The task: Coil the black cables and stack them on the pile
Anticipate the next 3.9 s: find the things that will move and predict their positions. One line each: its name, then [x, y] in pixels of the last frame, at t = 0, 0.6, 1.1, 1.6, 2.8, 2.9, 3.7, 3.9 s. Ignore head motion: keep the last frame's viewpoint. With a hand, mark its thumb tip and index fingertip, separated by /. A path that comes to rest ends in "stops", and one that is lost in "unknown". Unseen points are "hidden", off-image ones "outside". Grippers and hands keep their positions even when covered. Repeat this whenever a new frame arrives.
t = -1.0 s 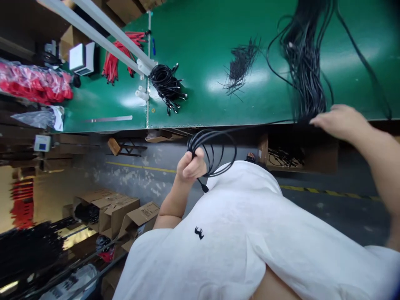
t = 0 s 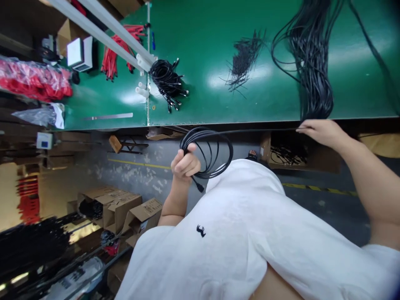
black cable: [206, 153] [228, 158] [218, 176] [209, 174] [212, 117] [211, 119] [227, 122] [227, 127]
left hand: [173, 143]/[187, 145] [235, 165]/[241, 169] [221, 170]/[230, 180] [199, 170]/[200, 177] [205, 111]/[211, 129] [208, 112]/[213, 128] [225, 113]/[230, 127] [230, 126]/[227, 131]
right hand: [297, 128]/[301, 130] [245, 153]/[249, 155] [224, 163]/[226, 165] [209, 167]/[210, 163] [215, 107]/[203, 104] [212, 109]/[205, 115] [227, 119]/[229, 123] [231, 123]/[230, 127]

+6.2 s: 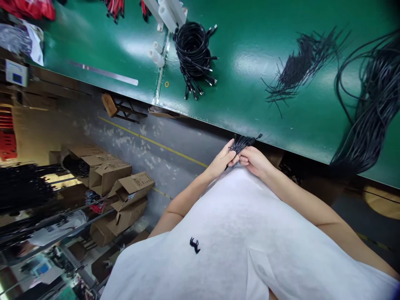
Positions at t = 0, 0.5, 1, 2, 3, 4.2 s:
black cable: [241, 145] [239, 142] [239, 150] [239, 126] [243, 125] [249, 113]
left hand: [238, 150]/[237, 139] [239, 145]/[241, 137] [241, 133]/[246, 128] [242, 121]/[252, 104] [249, 123]/[246, 114] [263, 123]/[262, 122]

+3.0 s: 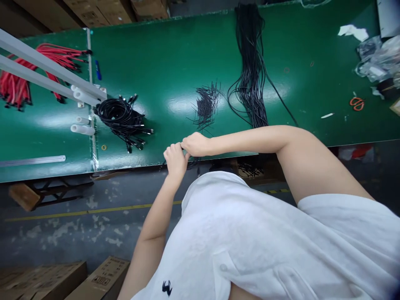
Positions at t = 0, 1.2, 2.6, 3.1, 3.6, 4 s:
black cable: [186, 157] [185, 146] [116, 114] hidden hidden hidden
pile of coiled black cables: [122, 119] [122, 119] [122, 119] [125, 109] [118, 92] [118, 92]
left hand: [189, 153]/[185, 147] [198, 150]/[198, 148] [116, 127]/[122, 126] unknown
right hand: [187, 149]/[188, 150] [198, 153]/[201, 159] [122, 127]/[118, 111] [121, 125]/[117, 109] [107, 103]/[105, 85] [198, 168]/[198, 171]

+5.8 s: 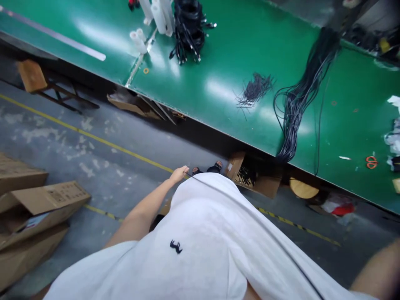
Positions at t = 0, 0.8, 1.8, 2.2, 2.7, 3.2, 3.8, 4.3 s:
black cable: [241, 204] [194, 164] [202, 166] [162, 148] [204, 163] [202, 158] [227, 154] [223, 166]
left hand: [187, 169]/[187, 173] [201, 156]/[204, 161] [196, 160]/[199, 169] [142, 127]/[151, 117] [207, 153]/[209, 158] [182, 138]/[194, 145] [231, 155]/[230, 161] [222, 161]/[224, 169]

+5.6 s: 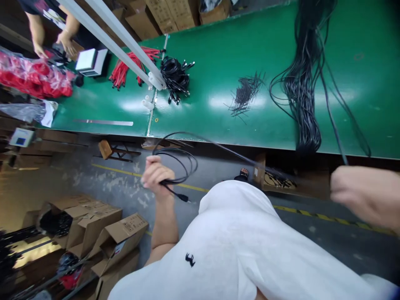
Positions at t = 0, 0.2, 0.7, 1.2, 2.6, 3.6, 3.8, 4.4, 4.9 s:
black cable: [175, 164] [163, 166] [231, 182] [220, 183] [201, 168] [202, 169] [219, 170] [225, 191] [219, 180]
left hand: [151, 160]/[153, 163] [137, 158]/[136, 149] [230, 184]/[235, 188] [204, 170]/[212, 179] [201, 160]/[208, 157] [199, 161]/[205, 156] [228, 178]/[232, 176] [227, 209]/[226, 212] [210, 175]/[210, 180]

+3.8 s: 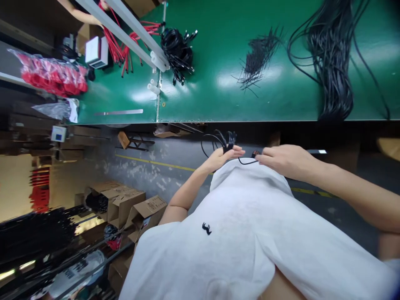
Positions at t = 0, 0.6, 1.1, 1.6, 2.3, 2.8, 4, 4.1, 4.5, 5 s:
black cable: [226, 144] [233, 163] [227, 154] [223, 164] [226, 154] [225, 117] [236, 103] [234, 100] [244, 97] [224, 104]
black twist tie: hidden hidden hidden hidden hidden hidden [264, 58] [260, 60] [237, 106] hidden
left hand: [236, 150]/[240, 150] [234, 176]/[234, 182] [217, 147]/[217, 154] [214, 162]/[216, 168] [221, 147]/[227, 157] [221, 112]/[220, 124] [229, 98]/[232, 111] [229, 93]/[234, 106] [246, 91]/[245, 107] [226, 107]/[227, 106]
right hand: [262, 160]/[264, 162] [237, 168]/[228, 151] [228, 144]/[233, 146] [223, 152]/[223, 149] [225, 142]/[227, 142] [261, 91]/[260, 93] [265, 59]/[262, 60] [264, 63]/[260, 66] [237, 104]/[241, 110] [223, 104]/[227, 109]

